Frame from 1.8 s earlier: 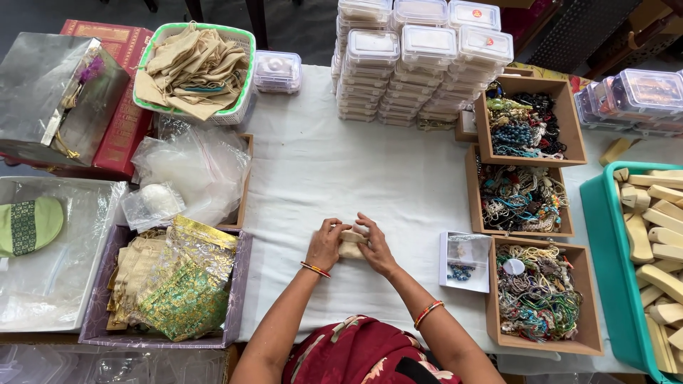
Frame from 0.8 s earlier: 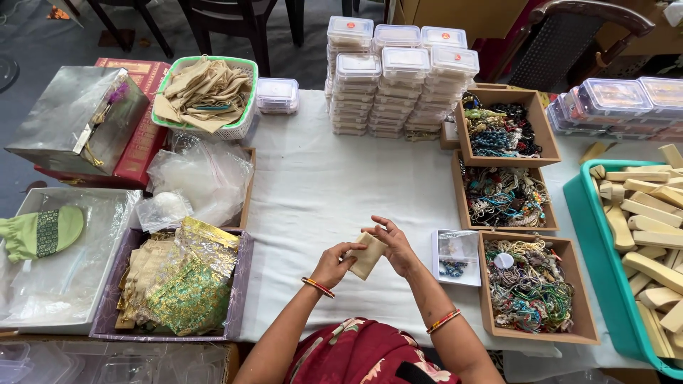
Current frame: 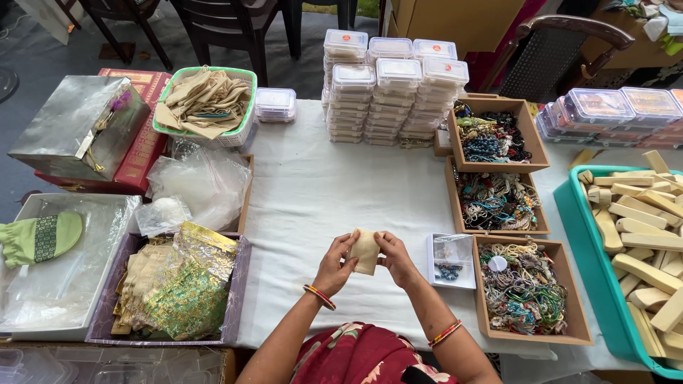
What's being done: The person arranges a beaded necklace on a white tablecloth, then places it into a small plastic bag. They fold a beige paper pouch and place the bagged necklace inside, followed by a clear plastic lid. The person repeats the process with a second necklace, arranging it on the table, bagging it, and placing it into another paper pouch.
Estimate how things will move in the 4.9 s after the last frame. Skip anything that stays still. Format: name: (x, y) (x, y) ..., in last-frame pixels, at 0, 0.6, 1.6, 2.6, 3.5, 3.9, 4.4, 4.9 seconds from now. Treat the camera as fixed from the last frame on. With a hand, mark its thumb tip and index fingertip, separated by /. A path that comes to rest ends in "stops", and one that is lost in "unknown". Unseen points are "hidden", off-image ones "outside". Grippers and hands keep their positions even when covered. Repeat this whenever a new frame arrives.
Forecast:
beige fabric pouch: (365, 252) (356, 240) (364, 255) (367, 246) (354, 235) (366, 243) (362, 261) (362, 266)
left hand: (357, 260)/(360, 232) (340, 255)/(342, 225) (352, 261)/(364, 241) (352, 242)/(353, 254) (347, 248)/(347, 235) (236, 281)/(213, 267) unknown
right hand: (383, 231)/(373, 239) (360, 258)/(371, 225) (370, 236)/(368, 221) (373, 240)/(370, 233) (372, 238)/(366, 237) (375, 241)/(374, 233) (373, 258)/(375, 253) (373, 260)/(374, 254)

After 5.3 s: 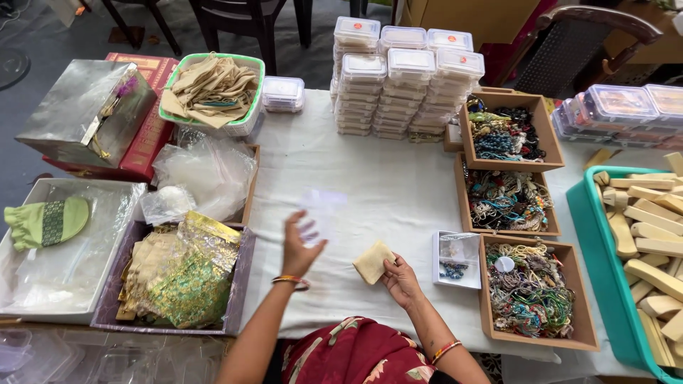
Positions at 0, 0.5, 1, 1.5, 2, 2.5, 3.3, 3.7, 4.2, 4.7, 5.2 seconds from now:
beige fabric pouch: (374, 261) (373, 238) (379, 242) (399, 255) (384, 241) (352, 267) (350, 268) (355, 266) hidden hidden hidden
clear plastic lidded box: (321, 214) (343, 229) (343, 232) (341, 243) (353, 252) (354, 256) (353, 251) (353, 253) stops
left hand: (324, 240)/(300, 211) (350, 261)/(334, 230) (356, 235)/(369, 225) (327, 235)/(314, 228) (353, 263)/(339, 242) (355, 286)/(340, 241) (354, 280)/(349, 257) (346, 263)/(346, 253) (351, 276)/(348, 262) (347, 280)/(349, 263) (347, 266)/(337, 234)
right hand: (386, 258)/(386, 250) (387, 236)/(387, 227) (393, 239)/(394, 231) (413, 253)/(416, 249) (389, 242)/(388, 232) (345, 259)/(341, 255) (361, 266)/(354, 259) (362, 262)/(366, 252) (364, 270)/(365, 260) (363, 280)/(364, 265) (363, 269)/(365, 254)

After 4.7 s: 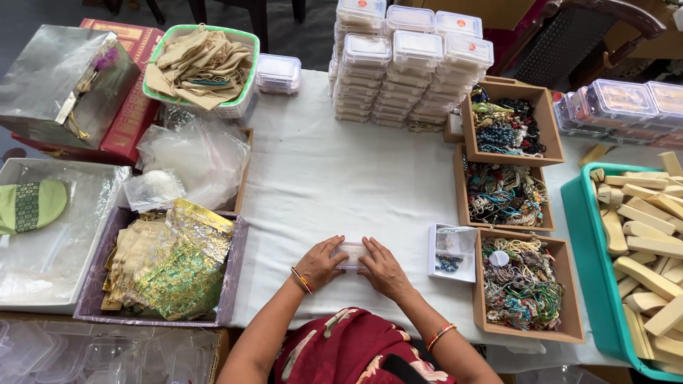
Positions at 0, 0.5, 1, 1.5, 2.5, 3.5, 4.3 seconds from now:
clear plastic lidded box: (351, 256) (350, 251) (370, 82) (369, 48) (364, 37) stops
thin beaded necklace: hidden hidden hidden hidden (519, 229) (516, 238) (364, 248)
left hand: (342, 273)/(345, 256) (343, 259)/(334, 226) (335, 239)/(311, 218) (338, 235)/(316, 215) (320, 240)/(299, 216) (318, 239)/(301, 215) (363, 255)/(363, 239)
right hand: (359, 273)/(361, 258) (359, 262)/(362, 247) (379, 104)/(377, 75) (366, 63)/(368, 40) (502, 224)/(514, 209) (539, 232)/(539, 233) (369, 254)/(369, 244)

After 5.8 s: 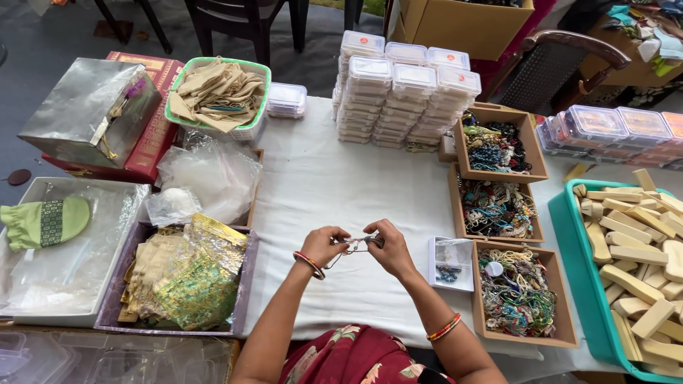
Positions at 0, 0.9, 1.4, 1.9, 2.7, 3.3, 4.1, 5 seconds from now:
thin beaded necklace: (353, 244) (349, 223) (362, 219) (352, 232) (348, 216) (344, 227) (353, 224) (346, 245)
left hand: (349, 245)/(347, 234) (290, 220)/(291, 207) (280, 213)/(282, 222) (243, 207)/(247, 207) (261, 232)/(266, 225) (278, 240)/(273, 238) (278, 235)/(276, 229) (338, 203)/(338, 201)
right hand: (369, 243)/(368, 230) (435, 225)/(439, 224) (489, 209)/(492, 203) (501, 213)/(505, 203) (489, 217)/(485, 202) (380, 242)/(381, 231) (387, 263)/(382, 260) (347, 241)/(353, 211)

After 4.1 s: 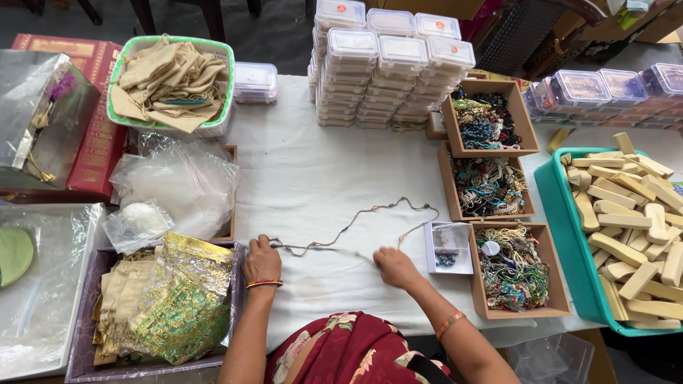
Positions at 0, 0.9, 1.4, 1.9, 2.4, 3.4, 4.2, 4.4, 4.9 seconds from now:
thin beaded necklace: (347, 229) (348, 262) (319, 232) (320, 209) (330, 240) (347, 256) (341, 233) (340, 231) (350, 252)
left hand: (267, 250)/(264, 243) (335, 218)/(334, 216) (165, 201)/(160, 204) (148, 199)/(149, 201) (204, 205)/(200, 205) (350, 241)/(353, 222) (281, 230)/(288, 217) (271, 228)/(273, 210) (338, 255)/(343, 239)
right hand: (386, 265)/(381, 263) (348, 258)/(351, 224) (428, 242)/(424, 245) (454, 202)/(456, 201) (452, 200)/(442, 211) (355, 246)/(351, 246) (407, 218)/(401, 215) (419, 217)/(414, 208) (352, 266)/(353, 235)

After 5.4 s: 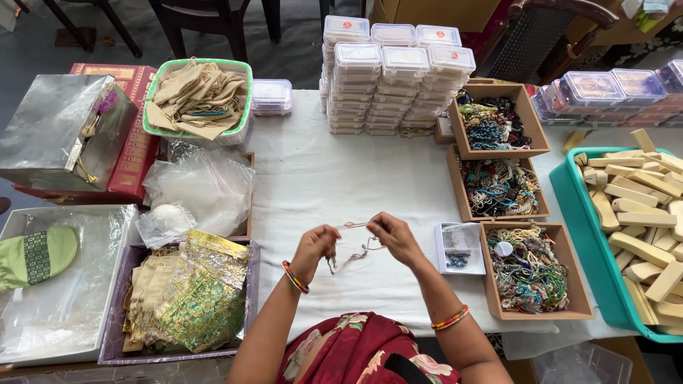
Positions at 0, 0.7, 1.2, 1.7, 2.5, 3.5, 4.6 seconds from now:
left hand: (338, 238)/(342, 244) (342, 227)/(356, 238) (352, 241)/(351, 258) (344, 236)/(340, 235) (345, 247)/(349, 230) (359, 248)/(357, 250) (347, 235)/(343, 236)
right hand: (367, 227)/(368, 231) (357, 240)/(351, 242) (353, 244)/(355, 245) (344, 259)/(341, 252) (355, 252)/(353, 243) (362, 246)/(360, 236) (356, 255)/(352, 250)

